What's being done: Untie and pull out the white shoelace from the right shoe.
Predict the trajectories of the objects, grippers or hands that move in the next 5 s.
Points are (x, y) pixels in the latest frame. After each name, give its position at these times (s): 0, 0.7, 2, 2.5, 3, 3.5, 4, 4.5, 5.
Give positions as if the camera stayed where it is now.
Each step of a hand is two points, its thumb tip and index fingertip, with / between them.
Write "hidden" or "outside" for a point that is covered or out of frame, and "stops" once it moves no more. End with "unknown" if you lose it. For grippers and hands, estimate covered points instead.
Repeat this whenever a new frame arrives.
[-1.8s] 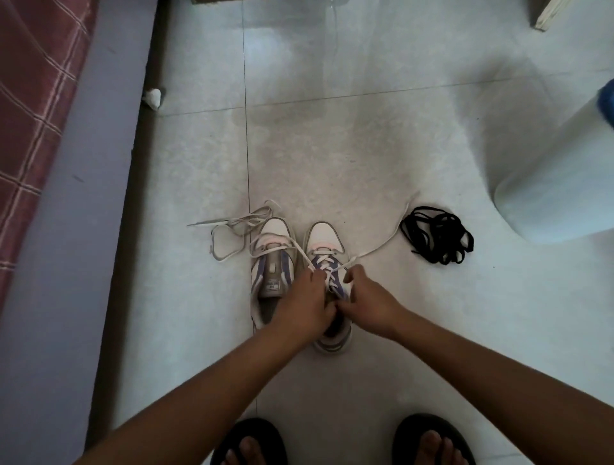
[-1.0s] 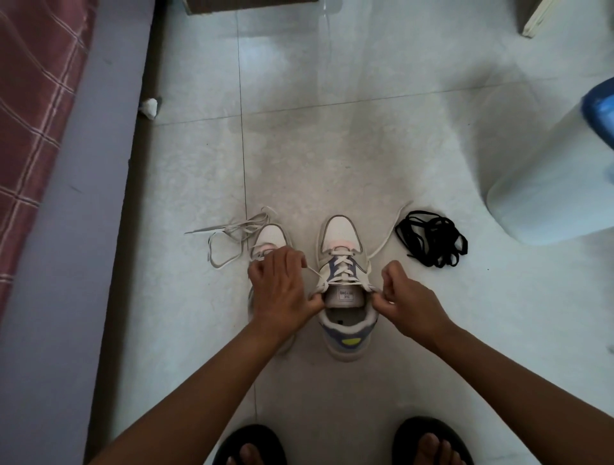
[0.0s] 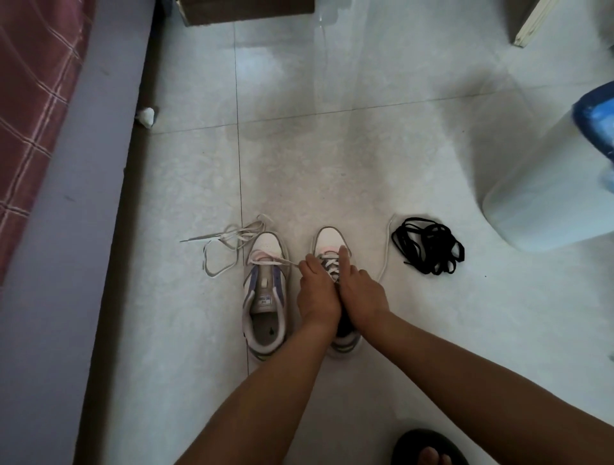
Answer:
white and purple sneaker (right-foot): (336, 290) (342, 235) (342, 296) (345, 285) (348, 292) (347, 282) (342, 278) stops
white shoelace: (332, 268) (348, 216) (343, 283) (350, 271) (351, 275) (351, 266) (347, 262) (350, 264) (342, 263)
white and purple sneaker (left-foot): (266, 295) (266, 295) (266, 295) (266, 295) (266, 295) (266, 295) (287, 289) (261, 284) (217, 286)
left hand: (320, 269)/(312, 255) (320, 234)/(311, 203) (315, 289)/(311, 276) (323, 269)/(329, 267) (311, 265)/(312, 267) (290, 247)/(288, 248) (286, 237)/(300, 252) (269, 288)/(275, 283) (309, 279)/(305, 265)
right hand: (341, 277)/(344, 241) (362, 241)/(366, 215) (372, 288)/(376, 280) (369, 276)/(365, 281) (372, 284)/(379, 279) (384, 277)/(393, 279) (390, 253)/(386, 270) (387, 252)/(385, 272) (381, 249)/(375, 267)

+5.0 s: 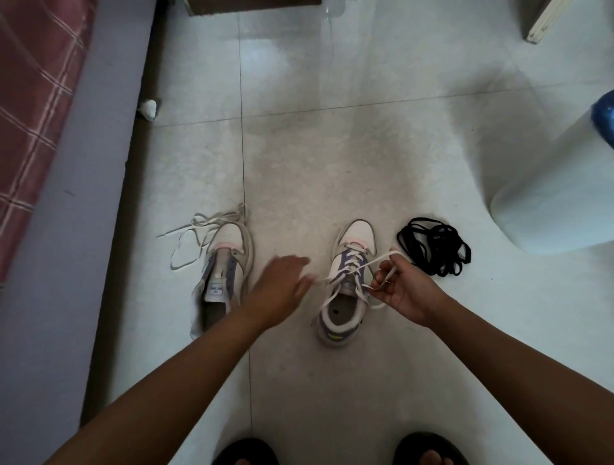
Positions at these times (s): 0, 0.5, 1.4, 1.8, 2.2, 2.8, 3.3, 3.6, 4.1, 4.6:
white and purple sneaker (right-foot): (346, 282) (346, 282) (346, 282) (350, 291) (345, 293) (345, 296) (345, 296) (349, 295) (349, 295) (352, 301)
white shoelace: (351, 268) (351, 269) (344, 269) (349, 272) (349, 276) (344, 280) (342, 281) (347, 280) (347, 275) (345, 285)
left hand: (313, 279)/(309, 264) (288, 230)/(288, 240) (262, 230)/(254, 234) (351, 301)/(330, 274) (332, 305)/(319, 284) (327, 297)/(322, 264) (330, 297)/(326, 292) (260, 260)/(266, 279) (345, 280)/(335, 291) (308, 271)/(311, 261)
right hand: (387, 250)/(381, 268) (393, 257)/(391, 270) (412, 246)/(417, 268) (401, 238)/(389, 265) (420, 226)/(426, 231) (358, 294)/(356, 282) (359, 300)/(353, 297) (436, 261)/(445, 268) (355, 307)/(376, 303) (370, 304)/(382, 294)

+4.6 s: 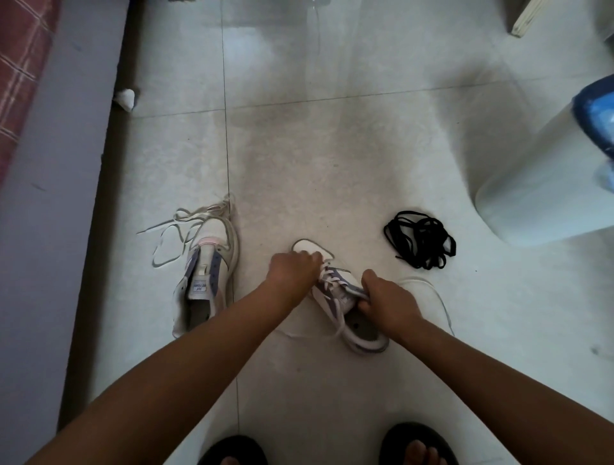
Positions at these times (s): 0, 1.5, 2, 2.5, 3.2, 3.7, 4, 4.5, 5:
left hand: (294, 266)/(298, 256) (344, 267)/(337, 260) (263, 285)/(267, 276) (309, 287)/(312, 280) (350, 293)/(339, 276) (325, 294)/(330, 285) (331, 287)/(332, 288) (319, 302)/(324, 283) (311, 308)/(314, 285)
right hand: (357, 298)/(368, 288) (362, 299)/(375, 292) (361, 298)/(374, 292) (362, 299)/(374, 292) (352, 297)/(366, 290) (347, 293)/(358, 294) (343, 292)/(348, 293) (332, 281)/(342, 294) (342, 280)/(350, 294)

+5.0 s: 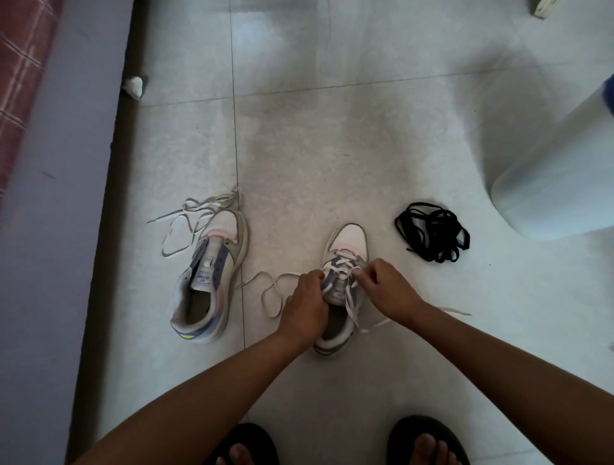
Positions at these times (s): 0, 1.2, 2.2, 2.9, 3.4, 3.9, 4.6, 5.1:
white shoelace: (343, 270) (345, 275) (339, 268) (342, 271) (331, 271) (313, 271) (336, 271) (348, 272)
left hand: (320, 299)/(324, 276) (323, 301)/(324, 277) (331, 278)/(323, 272) (328, 287)/(331, 277) (290, 242)/(281, 259) (229, 178)/(236, 194) (328, 291)/(322, 288) (325, 293)/(314, 295)
right hand: (352, 272)/(359, 286) (362, 271)/(366, 292) (339, 278)/(348, 259) (363, 284)/(352, 268) (359, 281)/(351, 261) (354, 283)/(359, 270) (350, 287)/(348, 274) (448, 220)/(456, 246)

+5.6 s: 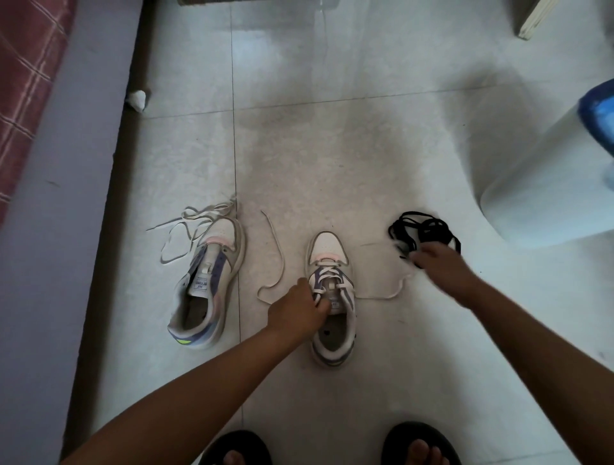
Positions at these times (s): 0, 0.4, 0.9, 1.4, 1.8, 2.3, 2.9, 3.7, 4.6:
white and purple sneaker (right-foot): (331, 298) (331, 298) (329, 296) (329, 292) (331, 297) (330, 292) (339, 289) (352, 272) (346, 294)
white shoelace: (336, 278) (331, 272) (332, 268) (331, 266) (330, 275) (328, 270) (337, 266) (349, 249) (368, 268)
left hand: (327, 291)/(310, 289) (325, 271)/(316, 268) (316, 269)/(317, 258) (305, 266)/(306, 256) (292, 273)/(292, 275) (297, 260)/(304, 267) (276, 246)/(286, 255) (271, 238)/(268, 233) (323, 302)/(319, 299)
right hand: (403, 258)/(403, 259) (335, 276)/(341, 272) (343, 278)/(340, 265) (346, 272)/(346, 263) (359, 284)/(365, 280) (362, 261)/(366, 266) (391, 247)/(386, 266) (425, 231)/(421, 256) (451, 211)/(457, 227)

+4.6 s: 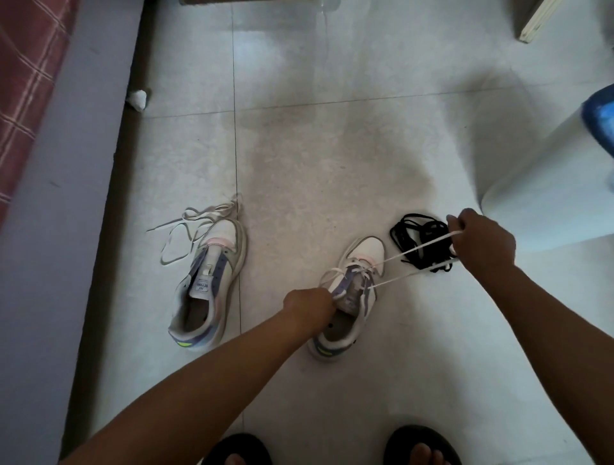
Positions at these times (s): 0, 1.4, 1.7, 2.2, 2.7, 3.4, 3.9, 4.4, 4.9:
white and purple sneaker (right-foot): (348, 296) (339, 299) (339, 299) (340, 300) (342, 301) (338, 300) (331, 298) (335, 298) (347, 294)
white shoelace: (370, 270) (353, 260) (348, 268) (350, 267) (347, 267) (328, 267) (335, 269) (336, 272) (340, 295)
left hand: (325, 305)/(320, 301) (310, 166)/(312, 141) (328, 275)/(322, 274) (333, 279)/(333, 269) (334, 278)/(340, 282) (274, 367)/(266, 363) (324, 315)/(317, 301) (333, 282)/(317, 270) (343, 313)/(343, 318)
right hand: (454, 214)/(460, 229) (438, 149)/(436, 145) (376, 273)/(386, 253) (338, 277)/(350, 269) (351, 283)/(352, 277) (338, 261)/(345, 262) (390, 241)/(397, 256) (433, 339)/(428, 329) (379, 291)/(371, 265)

